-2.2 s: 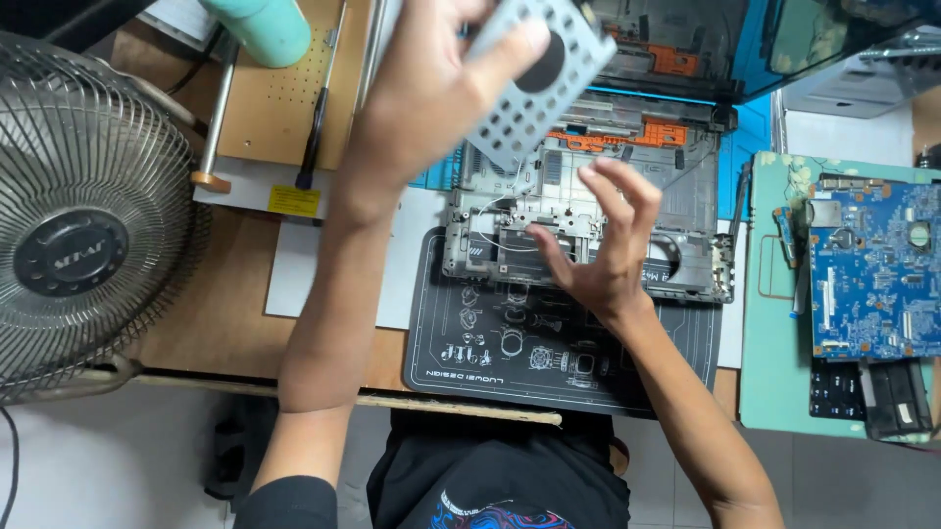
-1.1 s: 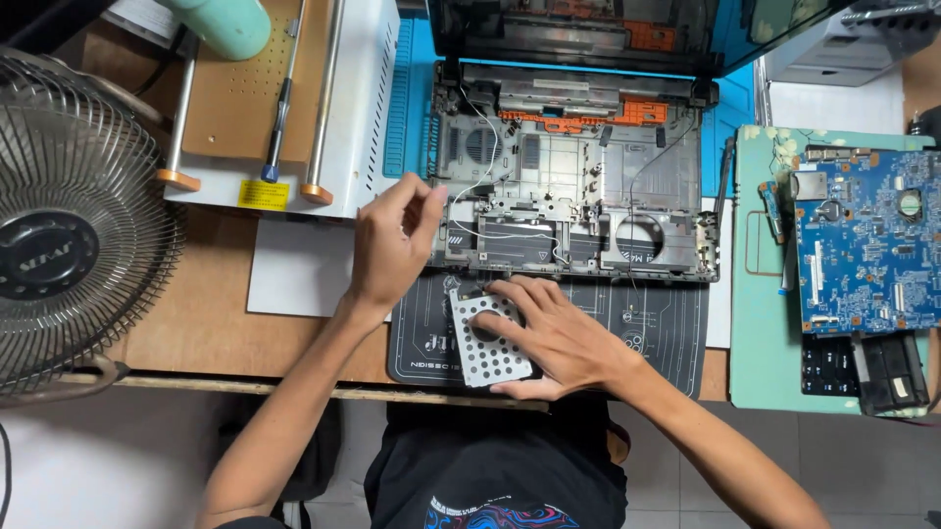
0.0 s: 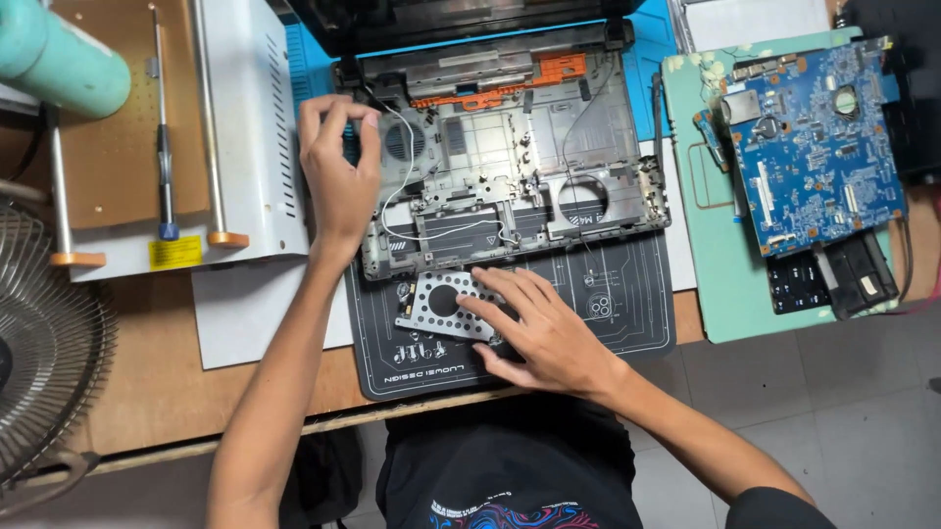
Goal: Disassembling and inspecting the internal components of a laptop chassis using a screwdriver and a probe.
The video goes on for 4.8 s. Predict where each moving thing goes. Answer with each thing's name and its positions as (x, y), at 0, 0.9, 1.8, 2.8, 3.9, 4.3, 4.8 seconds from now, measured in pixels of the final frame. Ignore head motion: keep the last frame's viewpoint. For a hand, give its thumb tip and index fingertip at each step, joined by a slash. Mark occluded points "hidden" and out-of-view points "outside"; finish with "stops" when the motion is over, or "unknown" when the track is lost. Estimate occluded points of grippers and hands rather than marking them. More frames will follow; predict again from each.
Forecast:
black tweezers: (657, 121) (637, 55) (381, 93) (395, 107) (394, 97) (387, 108) (388, 99)
thin white antenna wire: (410, 151) (410, 151) (410, 151) (398, 135) (401, 130) (409, 148) (416, 150)
left hand: (368, 118)/(373, 122) (354, 110)/(363, 98) (348, 115)/(354, 93) (350, 117)/(356, 92) (360, 126)/(366, 97) stops
right hand: (484, 338)/(466, 287) (649, 70)/(651, 50) (398, 76)/(395, 72) (421, 89)/(376, 80) (418, 81)/(396, 59) (390, 120)/(401, 107) (397, 112)/(403, 99)

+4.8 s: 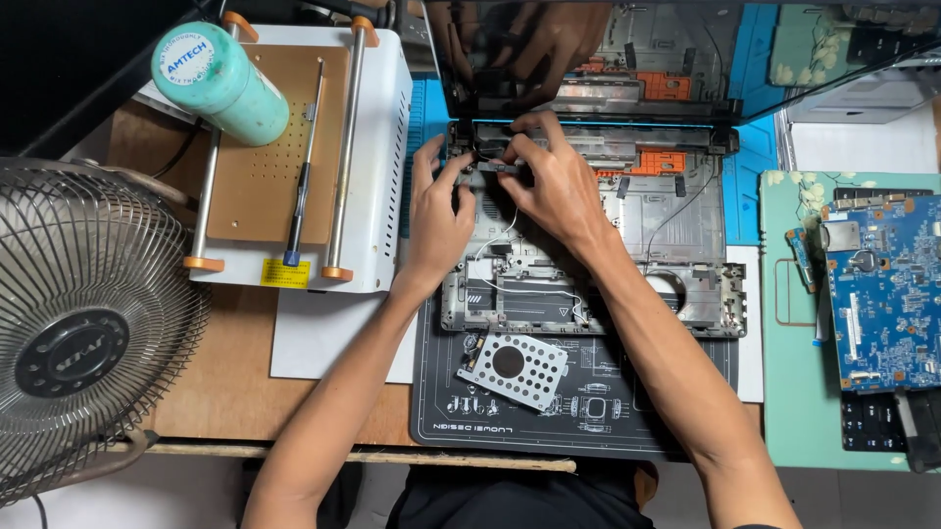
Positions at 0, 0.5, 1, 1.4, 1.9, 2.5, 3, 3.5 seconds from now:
left hand: (461, 188)/(473, 161) (462, 189)/(476, 156) (460, 189)/(479, 156) (464, 190)/(480, 153) (465, 188)/(482, 140) (466, 186)/(473, 144) (465, 190)/(475, 152) (456, 185)/(465, 146)
right hand: (501, 176)/(509, 167) (512, 171)/(510, 153) (507, 180)/(503, 158) (510, 179)/(505, 156) (505, 162)/(506, 152) (506, 160)/(507, 143) (499, 176)/(494, 154) (492, 157)/(501, 158)

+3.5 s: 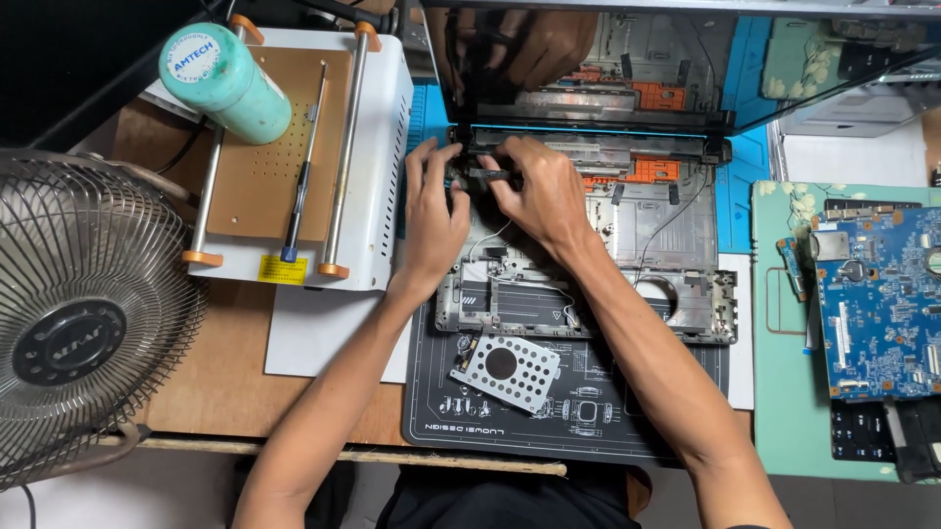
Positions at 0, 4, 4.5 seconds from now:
black tweezers: (491, 173) (530, 164) (544, 153)
right hand: (488, 161)/(497, 161) (508, 160)/(492, 155) (521, 149)/(509, 142)

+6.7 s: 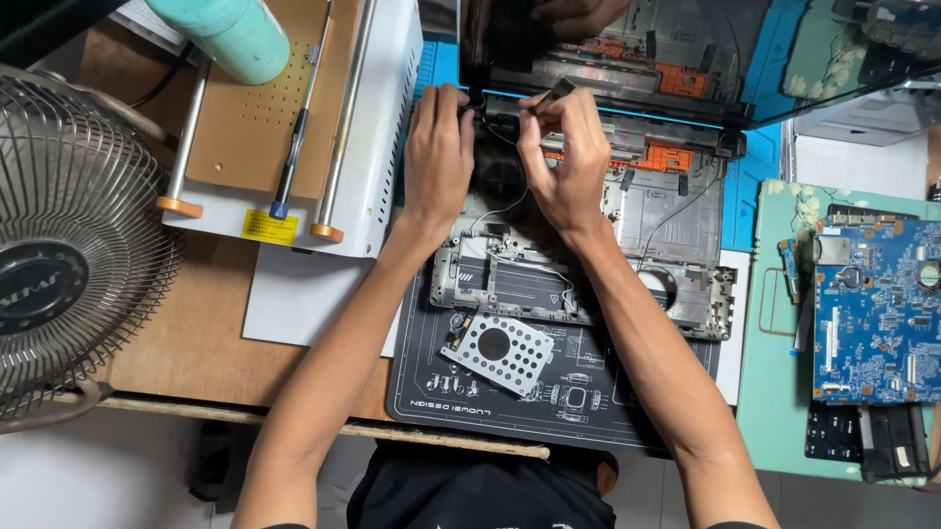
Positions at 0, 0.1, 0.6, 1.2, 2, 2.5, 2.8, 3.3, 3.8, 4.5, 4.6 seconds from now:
black tweezers: (548, 98) (555, 100) (522, 122) (516, 100) (497, 82) (564, 110) (540, 142) (519, 181) (574, 148) (546, 188) (543, 188)
left hand: (469, 113)/(467, 107) (465, 110)/(468, 103) (461, 109)/(471, 104) (459, 107)/(455, 107) (456, 111)/(453, 106) (460, 111)/(461, 107) (461, 114)/(477, 116) (475, 116)/(488, 130) stops
right hand: (531, 115)/(531, 120) (523, 115)/(527, 109) (502, 123)/(507, 109) (499, 110)/(508, 97) (479, 99)/(496, 85) (542, 116)/(542, 114) (559, 141)/(549, 136) (513, 175)/(534, 174) (557, 139)/(555, 143) (519, 169)/(519, 156) (529, 163)/(520, 159)

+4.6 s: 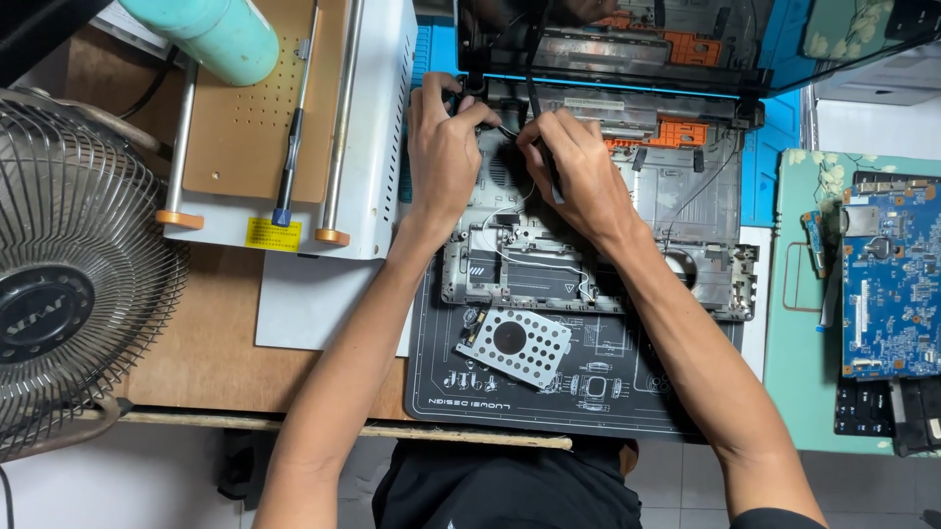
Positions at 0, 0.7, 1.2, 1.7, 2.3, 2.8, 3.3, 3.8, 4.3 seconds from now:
black tweezers: (551, 176) (544, 180) (542, 181) (545, 182) (544, 183) (543, 188) (569, 184) (574, 133) (571, 129)
left hand: (477, 105)/(493, 118) (477, 105)/(501, 119) (478, 107)/(504, 119) (479, 106)/(504, 120) (482, 105)/(502, 123) (476, 117)/(503, 123) (471, 117)/(497, 116) (467, 111)/(488, 94) (465, 121)/(485, 121)
right hand: (535, 150)/(526, 147) (539, 142)/(528, 141) (536, 143)/(529, 140) (544, 143)/(531, 137) (533, 157)/(528, 148) (540, 154)/(528, 154) (545, 134)/(544, 128) (542, 128)/(537, 114) (530, 127)/(537, 124)

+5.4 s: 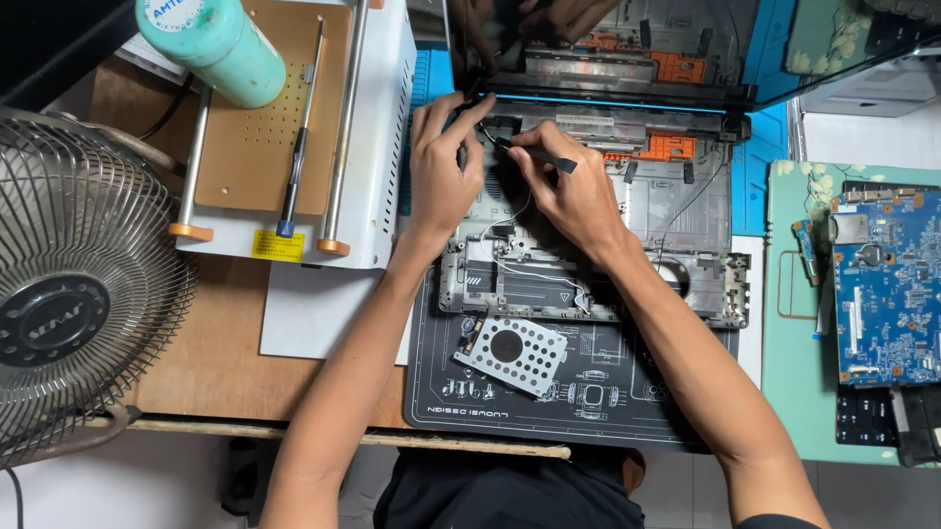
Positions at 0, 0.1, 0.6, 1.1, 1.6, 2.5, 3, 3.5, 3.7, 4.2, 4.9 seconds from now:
left hand: (466, 131)/(490, 95) (466, 128)/(488, 94) (472, 126)/(482, 98) (474, 125)/(478, 110) stops

